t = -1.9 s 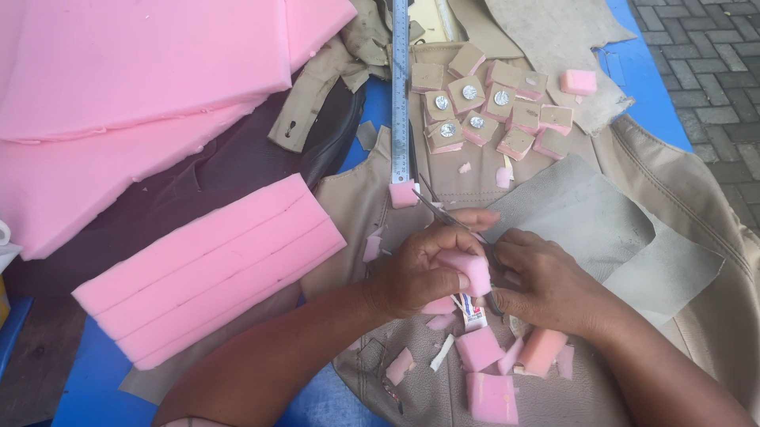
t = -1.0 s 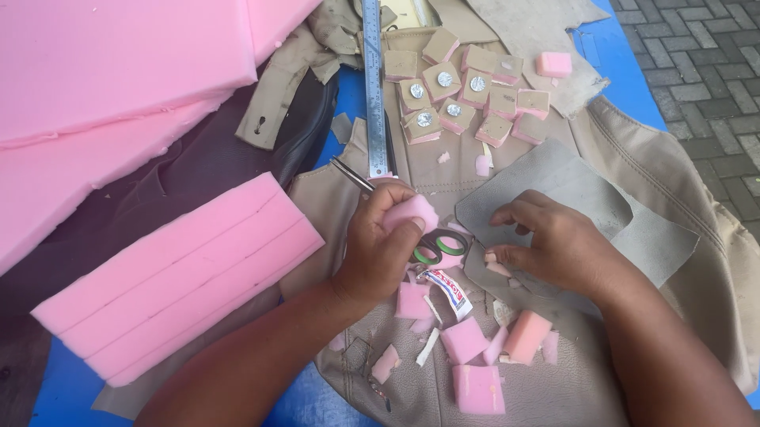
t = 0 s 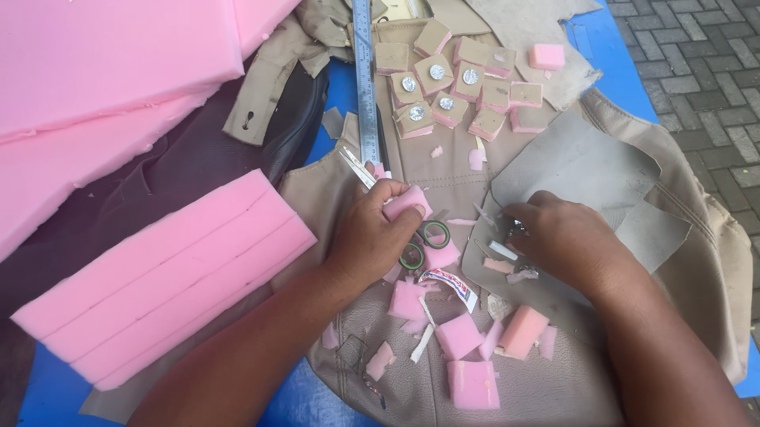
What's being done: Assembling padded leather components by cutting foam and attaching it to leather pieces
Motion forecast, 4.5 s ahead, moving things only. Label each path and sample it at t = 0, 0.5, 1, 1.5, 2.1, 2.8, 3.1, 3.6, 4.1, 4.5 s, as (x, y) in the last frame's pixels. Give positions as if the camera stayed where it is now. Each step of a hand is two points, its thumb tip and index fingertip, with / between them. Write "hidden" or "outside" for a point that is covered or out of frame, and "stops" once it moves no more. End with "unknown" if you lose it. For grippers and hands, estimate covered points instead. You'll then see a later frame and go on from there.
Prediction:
scissors with black and green handles: (398, 213) (403, 237) stops
trimmed pink foam block: (406, 204) (420, 232) (411, 233) (478, 347) stops
silver metal button: (517, 228) (499, 214) (472, 192) (427, 183) stops
silver metal button: hidden hidden hidden hidden hidden hidden (457, 212) (457, 212) (456, 209) (458, 196)
left hand: (413, 212)/(412, 199) (419, 238)/(406, 237) (407, 244)/(398, 229) (458, 367)/(473, 333) (460, 364)/(468, 330) (464, 363)/(473, 327) (463, 363)/(471, 329) stops
right hand: (513, 243)/(508, 218) (533, 225)/(521, 228) (474, 201)/(469, 182) (532, 263)/(523, 259) (480, 180)/(487, 184) (446, 211)/(457, 209) (463, 199)/(480, 202) (458, 197)/(453, 190) (461, 220)/(459, 204) (496, 158)/(483, 156)

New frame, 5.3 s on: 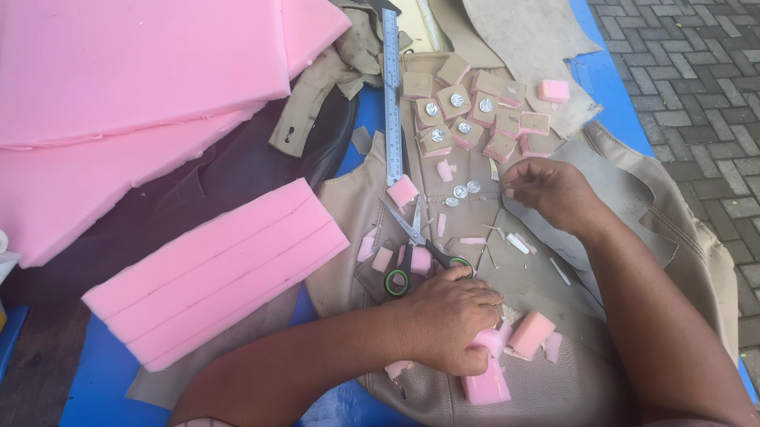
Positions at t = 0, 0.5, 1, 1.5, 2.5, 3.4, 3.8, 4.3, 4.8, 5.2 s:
scissors with black and green handles: (417, 238) (417, 238) (417, 238) (417, 238) (417, 238) (417, 238) (417, 238) (454, 209) (498, 191) (502, 187)
grey leather piece: (590, 192) (585, 194) (598, 178) (616, 178) stops
trimmed pink foam block: (487, 343) (485, 342) (486, 341) (484, 338) (485, 342) (430, 218) (416, 218) (399, 219) (381, 220) (381, 220)
large pink foam block: (486, 384) (486, 384) (486, 384) (486, 384) (486, 384) (486, 384) (486, 384) (486, 384) (497, 376) (425, 274)
peach foam block: (531, 334) (531, 334) (531, 334) (531, 334) (531, 334) (531, 334) (531, 334) (531, 334) (530, 327) (445, 242)
pink foam cube: hidden hidden hidden hidden hidden (461, 272) (461, 272) (461, 272) (461, 272) (430, 201)
small glue tube: hidden hidden hidden hidden hidden (476, 306) (476, 306) (476, 306) (467, 298) (452, 276)
silver metal button: hidden hidden (575, 245) (565, 250) (563, 241) (464, 179) (464, 179) hidden hidden hidden
left hand: (475, 355)/(481, 327) (474, 355)/(478, 328) (472, 357)/(482, 325) (471, 353)/(479, 325) (473, 357)/(478, 328) (419, 216)/(429, 223) (404, 235)/(396, 240) (429, 235)/(425, 226) (505, 396)/(515, 356) (437, 283)/(430, 258)
right hand: (509, 194)/(506, 185) (529, 219)/(530, 206) (585, 187)/(582, 168) (567, 254)/(574, 236) (579, 251)/(573, 246) (555, 243)/(540, 237) (473, 202)/(465, 193) (484, 236)/(473, 221) (522, 214)/(516, 200) (526, 215)/(516, 197)

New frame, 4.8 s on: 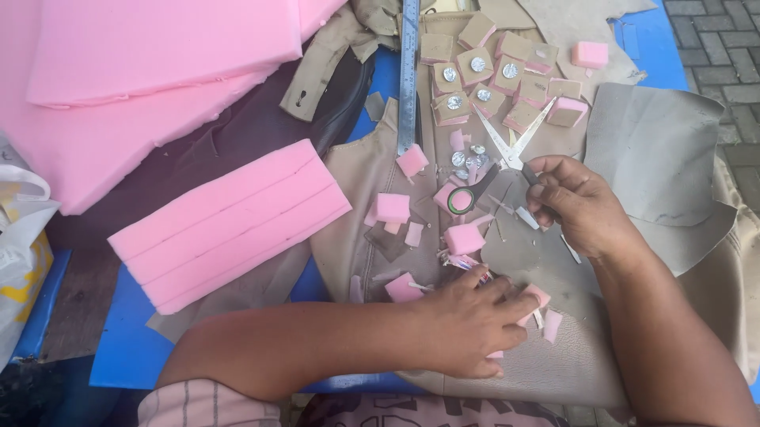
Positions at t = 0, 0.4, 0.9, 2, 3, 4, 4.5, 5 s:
scissors with black and green handles: (511, 160) (515, 156) (495, 171) (554, 136) (480, 194) (470, 197) (468, 198) (466, 192)
large pink foam block: (493, 346) (429, 242) (448, 252) stops
peach foam block: (532, 301) (451, 211) hidden (462, 203) stops
pink foam cube: (463, 238) (437, 168) stops
small glue tube: (470, 268) (454, 245) (428, 206) stops
small beige leather square: hidden (515, 287) (515, 287) (527, 293) (434, 157) (429, 162) stops
left hand: (499, 365)/(514, 328) (439, 251)/(434, 226) (517, 149)/(537, 157) (511, 292)/(503, 301) (446, 160)/(445, 154) (445, 161)/(444, 162) (453, 172)/(451, 171) (446, 168)/(448, 169)
right hand: (535, 185)/(531, 171) (539, 186)/(531, 167) (520, 194)/(528, 174) (532, 180)/(537, 182) (487, 256)/(499, 240) (475, 260)/(499, 242) (468, 251)/(493, 237) (473, 244)/(498, 245)

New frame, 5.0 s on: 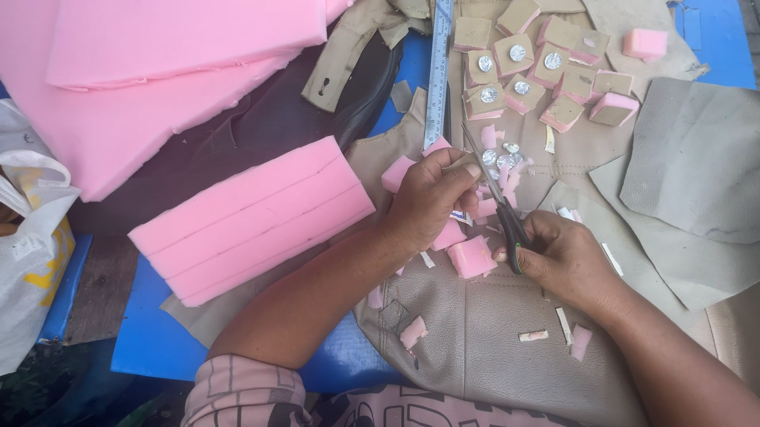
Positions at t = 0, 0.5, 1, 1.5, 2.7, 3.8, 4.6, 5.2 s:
scissors with black and green handles: (495, 195) (515, 191) (527, 186) (527, 190) (606, 209) (595, 162) (490, 318) (580, 191)
grey leather piece: (696, 160) (696, 160) (696, 160) (696, 160) (696, 160) (696, 160) (511, 206) (455, 206)
small beige leather square: (461, 164) (473, 182) (457, 170) (500, 187) (529, 238) hidden hidden hidden
left hand: (477, 169)/(478, 169) (488, 193)/(483, 166) (461, 173)/(468, 170) (505, 198)/(515, 192) (520, 260)/(495, 253) (461, 156)/(467, 140) (496, 214)/(494, 204) (423, 169)/(421, 176)
right hand: (500, 250)/(526, 252) (507, 248)/(508, 240) (521, 251)/(528, 246) (525, 256)/(539, 244) (544, 235)/(564, 209) (614, 196)/(642, 180) (514, 299)/(519, 288) (577, 249)/(578, 227)

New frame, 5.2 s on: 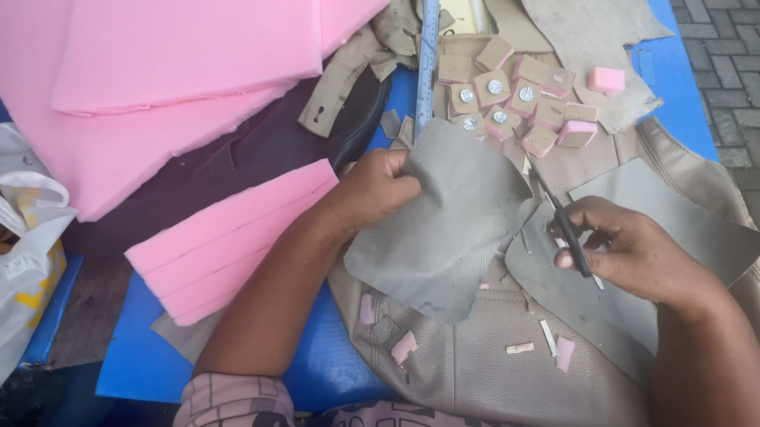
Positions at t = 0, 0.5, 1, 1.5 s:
scissors with black and green handles: (556, 208) (553, 166) (605, 151) (588, 268)
grey leather piece: (442, 223) (454, 225) (485, 223) (485, 225)
left hand: (412, 188)/(409, 194) (441, 171)/(397, 180) (456, 188)/(461, 152) (462, 195)/(469, 163)
right hand: (556, 261)/(556, 241) (535, 213)/(551, 180) (566, 205)/(580, 180) (567, 241)/(562, 203)

